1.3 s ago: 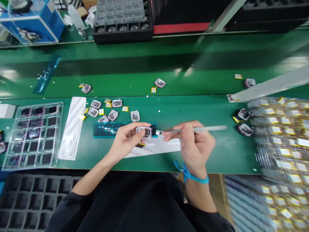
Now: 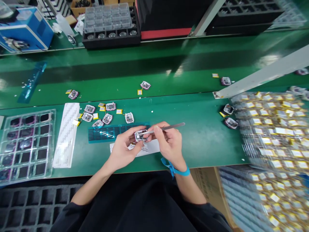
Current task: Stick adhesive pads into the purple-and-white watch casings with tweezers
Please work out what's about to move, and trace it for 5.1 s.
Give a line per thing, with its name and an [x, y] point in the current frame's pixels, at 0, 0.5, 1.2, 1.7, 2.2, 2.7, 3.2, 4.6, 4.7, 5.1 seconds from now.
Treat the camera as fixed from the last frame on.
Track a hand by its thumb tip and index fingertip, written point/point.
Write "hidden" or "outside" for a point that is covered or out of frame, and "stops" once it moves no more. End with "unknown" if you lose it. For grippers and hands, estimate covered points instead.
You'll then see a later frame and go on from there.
metal tweezers: [163, 129] [175, 130] [164, 126] [165, 118] [146, 133] [143, 135] [147, 134] [150, 126] [151, 128] [146, 130]
purple-and-white watch casing with battery: [141, 135] [139, 136] [145, 132] [126, 110] [121, 113] [122, 115] [124, 113] [92, 93] stops
purple-and-white watch casing with battery: [145, 85] [145, 85] [145, 85] [145, 85] [145, 85] [145, 85] [145, 85] [130, 90] [129, 92] [132, 120]
left hand: [144, 142]/[146, 129] [137, 136]/[141, 129] [141, 133]/[146, 133] [125, 113]/[128, 114] [124, 116]/[119, 117] [127, 118]/[120, 120] [128, 116]/[124, 113] [129, 91]/[127, 88] [130, 89]/[128, 88] [136, 117]/[135, 116]
right hand: [154, 126]/[148, 134] [169, 126]/[160, 129] [156, 126]/[151, 126] [155, 116]/[149, 110] [139, 131]/[132, 128] [137, 132]/[131, 130] [138, 131]/[131, 126] [143, 124]/[135, 118] [145, 123]/[137, 119] [141, 124]/[135, 120]

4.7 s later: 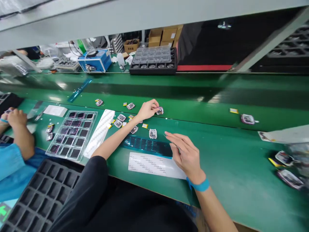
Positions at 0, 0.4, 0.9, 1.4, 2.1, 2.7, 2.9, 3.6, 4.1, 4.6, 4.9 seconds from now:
metal tweezers: [176, 148] [170, 149] [161, 151] [167, 149] [165, 152] [169, 154] [172, 142] [164, 154] [166, 148] [176, 143] [198, 162]
purple-and-white watch casing with battery: [159, 111] [160, 135] [157, 140] [156, 139] [155, 142] [158, 146] [158, 144] [158, 143] [158, 140] [161, 143] [159, 159]
left hand: [160, 109]/[159, 108] [163, 134]/[162, 133] [158, 143]/[159, 138] [158, 139]/[155, 136] [156, 143]/[158, 140] [163, 147]/[162, 146] [162, 145]/[160, 142] [161, 144]/[157, 140] [158, 141]/[154, 140] [162, 146]/[159, 142] [160, 160]/[162, 162]
right hand: [170, 142]/[164, 136] [166, 142]/[161, 137] [163, 145]/[158, 143] [164, 143]/[160, 139] [165, 145]/[159, 142] [172, 143]/[166, 137] [177, 141]/[169, 130] [167, 147]/[158, 141] [164, 144]/[157, 137] [168, 139]/[163, 143] [195, 153]/[185, 164]

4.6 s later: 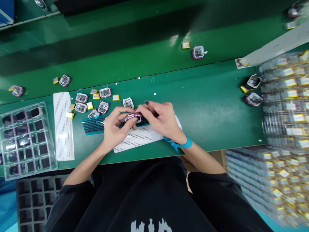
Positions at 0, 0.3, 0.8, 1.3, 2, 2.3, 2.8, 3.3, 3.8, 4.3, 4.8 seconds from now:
metal tweezers: [152, 109] [180, 122] [170, 130] [179, 126] [168, 124] [167, 123] [166, 123] [165, 126] [168, 114] [174, 101] [142, 126]
purple-and-white watch casing with battery: [134, 118] [138, 134] [141, 135] [141, 132] [143, 129] [143, 128] [143, 128] [142, 125] [147, 122] [143, 122] [123, 105]
left hand: [137, 119]/[133, 115] [141, 134]/[143, 134] [141, 135]/[143, 134] [144, 131]/[146, 130] [147, 137]/[150, 121] [146, 137]/[149, 121] [145, 134]/[149, 121] [142, 126]/[147, 118] [142, 122]/[148, 121] [134, 119]/[141, 118] [123, 108]/[124, 111]
right hand: [141, 108]/[139, 115] [176, 114]/[167, 128] [163, 127]/[158, 133] [174, 123]/[167, 125] [161, 120]/[153, 124] [159, 119]/[152, 124] [158, 120]/[151, 124] [159, 123]/[152, 123] [160, 114]/[153, 114] [160, 97]/[152, 90] [139, 122]/[127, 119]

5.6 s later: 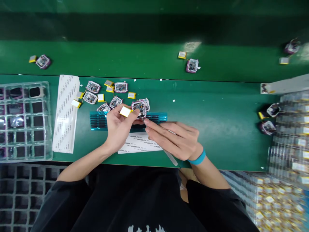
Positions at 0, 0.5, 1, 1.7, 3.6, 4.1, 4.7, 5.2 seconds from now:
metal tweezers: [162, 144] [166, 140] [172, 134] [152, 142] [162, 127] [162, 138] [168, 131] [168, 134]
purple-and-white watch casing with battery: [139, 109] [139, 104] [127, 104] [93, 43] [84, 49] stops
purple-and-white watch casing with battery: [192, 66] [192, 66] [192, 66] [192, 66] [148, 115] [144, 119] [145, 118] [147, 123]
left hand: [142, 109]/[134, 113] [143, 106]/[137, 100] [144, 105]/[136, 100] [109, 58]/[108, 54] [144, 123]/[146, 112] [152, 118]/[144, 113] [152, 117]/[143, 113] [157, 121]/[154, 117]
right hand: [151, 134]/[146, 130] [158, 130]/[149, 126] [162, 123]/[153, 120] [152, 144]/[141, 139] [153, 121]/[150, 122] [155, 120]/[151, 118] [154, 119]/[150, 117] [160, 117]/[154, 115]

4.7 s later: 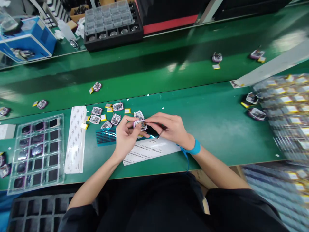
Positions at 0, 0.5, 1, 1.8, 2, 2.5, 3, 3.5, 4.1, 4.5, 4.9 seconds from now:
metal tweezers: [161, 132] [161, 135] [164, 137] [181, 101] [169, 118] [158, 133] [151, 137] [149, 138] [164, 116] [186, 147] [182, 149]
purple-and-white watch casing with battery: [140, 126] [143, 129] [143, 131] [141, 129] [141, 128] [142, 128] [139, 126] [140, 124] [146, 129] [151, 144] [152, 147]
left hand: [145, 123]/[138, 122] [148, 125]/[147, 123] [150, 128]/[147, 127] [149, 126]/[146, 124] [146, 124]/[144, 123] [145, 125]/[142, 123] [144, 124]/[141, 123] [143, 123]/[141, 123] [151, 129]/[146, 123] [154, 145]/[156, 146] [154, 147]/[157, 149]
right hand: [147, 125]/[144, 124] [151, 122]/[145, 122] [151, 126]/[145, 125] [160, 106]/[164, 91] [158, 113]/[150, 110] [155, 121]/[147, 122] [153, 125]/[141, 122] [152, 127]/[141, 120] [149, 119]/[150, 124] [184, 140]/[171, 149] [179, 144]/[172, 155]

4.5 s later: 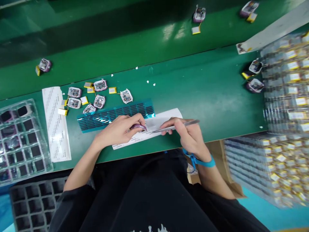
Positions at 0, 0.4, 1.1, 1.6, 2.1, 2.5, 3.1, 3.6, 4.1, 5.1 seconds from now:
metal tweezers: [176, 126] [172, 128] [183, 118] [173, 116] [171, 115] [203, 95] [171, 105] [176, 83] [144, 117] [144, 117]
purple-and-white watch casing with battery: [138, 127] [140, 129] [146, 118] [146, 119] [146, 118] [140, 111] [146, 114] [104, 86] [108, 95] [116, 99]
left hand: [143, 127]/[145, 128] [143, 129]/[147, 130] [150, 124]/[148, 114] [149, 125]/[146, 113] [149, 123]/[146, 113] [139, 112]/[140, 107] [140, 114]/[148, 114] [108, 90]/[110, 89] [112, 96]/[109, 98] [119, 99]/[114, 96]
right hand: [174, 120]/[161, 130] [169, 124]/[162, 135] [179, 113]/[166, 119] [169, 111]/[156, 116] [165, 112]/[155, 116] [190, 95]/[177, 94] [162, 106]/[154, 106] [161, 82]/[153, 69] [135, 114]/[124, 116] [137, 115]/[123, 115]

